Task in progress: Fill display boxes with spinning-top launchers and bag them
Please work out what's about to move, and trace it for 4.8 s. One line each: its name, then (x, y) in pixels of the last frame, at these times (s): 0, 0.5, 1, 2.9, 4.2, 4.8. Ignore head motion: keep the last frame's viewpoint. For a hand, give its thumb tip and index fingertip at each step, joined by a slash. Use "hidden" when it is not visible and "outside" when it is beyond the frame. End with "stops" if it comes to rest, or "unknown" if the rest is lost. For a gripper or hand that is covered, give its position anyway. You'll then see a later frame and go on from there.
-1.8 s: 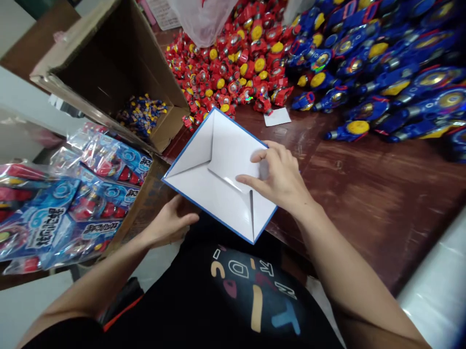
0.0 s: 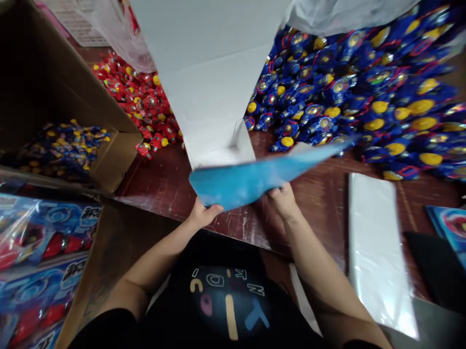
white and blue display box: (224, 163) (223, 150) (220, 148) (227, 144) stops
red top launcher: hidden hidden hidden (165, 168) (195, 184) (203, 175)
small tube with yellow cap: hidden hidden hidden hidden (178, 192) (187, 188)
left hand: (221, 208)/(221, 198) (221, 142)/(217, 136) (223, 162)/(228, 153) unknown
right hand: (265, 189)/(256, 185) (249, 171)/(259, 162) (232, 168)/(225, 158) (168, 183)/(162, 168) (194, 190)/(193, 181) (213, 188)/(202, 162)

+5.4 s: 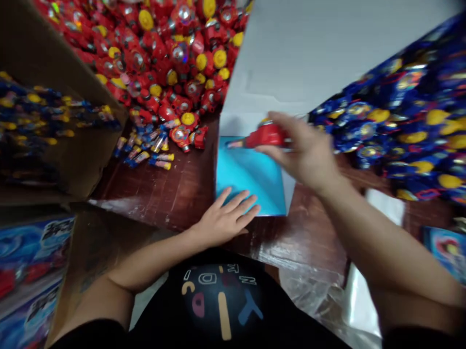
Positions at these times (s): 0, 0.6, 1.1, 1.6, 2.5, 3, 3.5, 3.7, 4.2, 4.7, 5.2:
red top launcher: (266, 136) (231, 137) stops
red top launcher: (198, 137) (185, 138) (174, 139) (189, 165) (271, 164) (237, 163) (237, 162) stops
red top launcher: hidden hidden hidden hidden (197, 147) (197, 147) (187, 162) (183, 168) (214, 219) (275, 197) (239, 187)
small tube with yellow cap: (160, 164) (160, 167) (159, 169) (161, 187) (235, 170) hidden hidden hidden hidden hidden hidden
small tube with yellow cap: hidden hidden hidden (157, 166) (157, 166) (157, 166) (158, 171) (154, 189) (183, 231) (229, 202) hidden
left hand: (244, 223)/(250, 206) (223, 207)/(248, 200) (162, 176)/(165, 165) (162, 194)/(163, 180) (228, 224)/(234, 207) (216, 203)/(221, 194) (162, 176)/(162, 165) (158, 191)/(163, 178) (187, 232)/(192, 215) (236, 238)/(217, 188) (252, 211)/(221, 162)
right hand: (251, 153)/(257, 120) (221, 138)/(223, 101) (170, 147)/(167, 128) (168, 182)/(164, 150) (247, 176)/(250, 154) (222, 171)/(226, 155) unknown

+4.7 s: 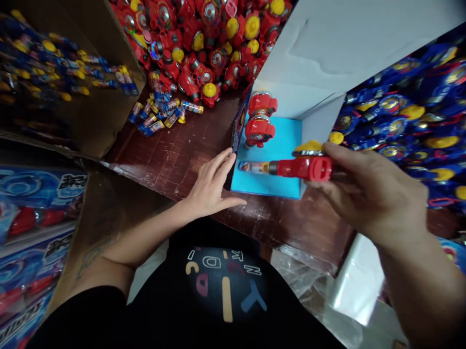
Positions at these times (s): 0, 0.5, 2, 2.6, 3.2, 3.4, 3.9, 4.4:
red top launcher: (304, 167) (261, 160) stops
red top launcher: (210, 93) (210, 93) (267, 206) (304, 205) (268, 196) stops
blue top launcher: hidden hidden hidden hidden hidden hidden (334, 152) (354, 209)
small tube with yellow cap: hidden hidden (235, 205) (268, 192) hidden hidden hidden hidden
small tube with yellow cap: (192, 108) (192, 108) (192, 108) (192, 108) (196, 109) (196, 109) (204, 147) (267, 192)
left hand: (249, 208)/(240, 156) (269, 186)/(249, 129) (226, 208)/(244, 201) (257, 198)/(269, 153) (196, 122)/(192, 103) (199, 113)/(203, 101) (212, 150)/(212, 142) (299, 206)/(295, 200)
right hand: (297, 182)/(308, 145) (268, 174)/(261, 152) (252, 199)/(249, 192) (286, 208)/(291, 197) (260, 204)/(259, 171) outside/(458, 53) (318, 158)/(328, 143) (321, 217)/(339, 192)

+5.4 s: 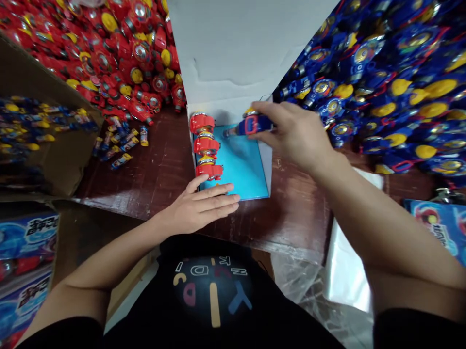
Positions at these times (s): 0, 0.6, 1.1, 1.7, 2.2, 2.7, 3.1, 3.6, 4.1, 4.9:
blue top launcher: (255, 124) (232, 119) stops
blue top launcher: hidden hidden hidden (279, 177) (310, 130) (239, 150) (239, 141) stops
blue top launcher: hidden hidden hidden hidden hidden hidden hidden (316, 129) (299, 196) (293, 182)
small tube with yellow cap: hidden hidden (127, 133) (222, 179) (256, 137) hidden hidden hidden hidden hidden
small tube with yellow cap: hidden hidden hidden (121, 159) (121, 159) (121, 159) (130, 155) (166, 167) (242, 198) (271, 196)
left hand: (222, 210)/(237, 208) (128, 150)/(119, 139) (143, 136)/(135, 135) (231, 189)/(238, 173) (217, 167)/(212, 119) (173, 149)/(174, 133) (139, 160)/(136, 157) (176, 171)/(178, 157) (244, 198)/(239, 198) (239, 191)/(246, 179)

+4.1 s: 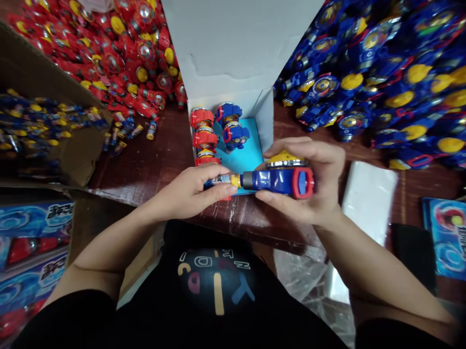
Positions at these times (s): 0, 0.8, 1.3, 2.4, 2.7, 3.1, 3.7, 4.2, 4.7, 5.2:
blue top launcher: (280, 179) (279, 168) (254, 172) (235, 158) stops
blue top launcher: hidden hidden hidden hidden (310, 118) (324, 163) (314, 221) (285, 199) (296, 237) (295, 214)
small tube with yellow cap: (224, 180) (248, 176) (232, 167) hidden hidden hidden hidden hidden hidden hidden
small tube with yellow cap: (151, 129) (151, 129) (151, 129) (151, 138) (173, 144) (212, 184) (244, 209) (228, 200) (240, 230) (244, 206)
left hand: (235, 186)/(231, 187) (229, 179)/(238, 169) (223, 194)/(228, 177) (156, 140)/(147, 134) (163, 144)/(174, 138) (221, 191)/(221, 186) (257, 224)/(252, 211) (236, 209)/(237, 195) (261, 235)/(238, 250) (254, 229)/(252, 193)
right hand: (252, 198)/(279, 155) (276, 162)/(267, 146) (243, 176)/(239, 163) (269, 128)/(280, 103) (285, 123)/(302, 112) (331, 168)/(327, 150) (319, 246)/(313, 239) (269, 242)/(287, 171) (280, 227)/(273, 233) (268, 229)/(274, 197)

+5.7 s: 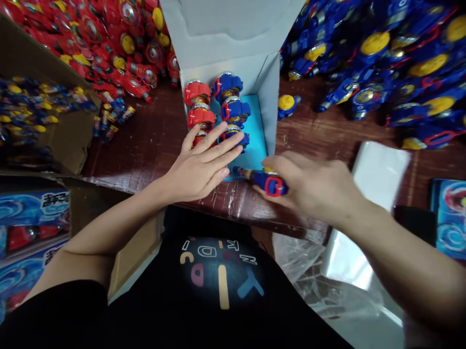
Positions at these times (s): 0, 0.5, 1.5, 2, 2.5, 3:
blue top launcher: (268, 181) (240, 164) hidden hidden (240, 163) (240, 163)
blue top launcher: hidden hidden (307, 160) (292, 140) (313, 158) (286, 78)
small tube with yellow cap: hidden hidden (225, 167) (238, 152) (232, 167) (261, 85)
left hand: (224, 168)/(245, 145) (134, 117)/(132, 110) (245, 176)/(248, 167) (240, 162)/(248, 137) (246, 175)/(231, 183) (236, 100)/(236, 68)
right hand: (266, 184)/(273, 164) (236, 174)/(240, 160) (307, 200)/(300, 148) (298, 128)/(281, 118) (265, 197)/(283, 144) (263, 93)/(275, 62)

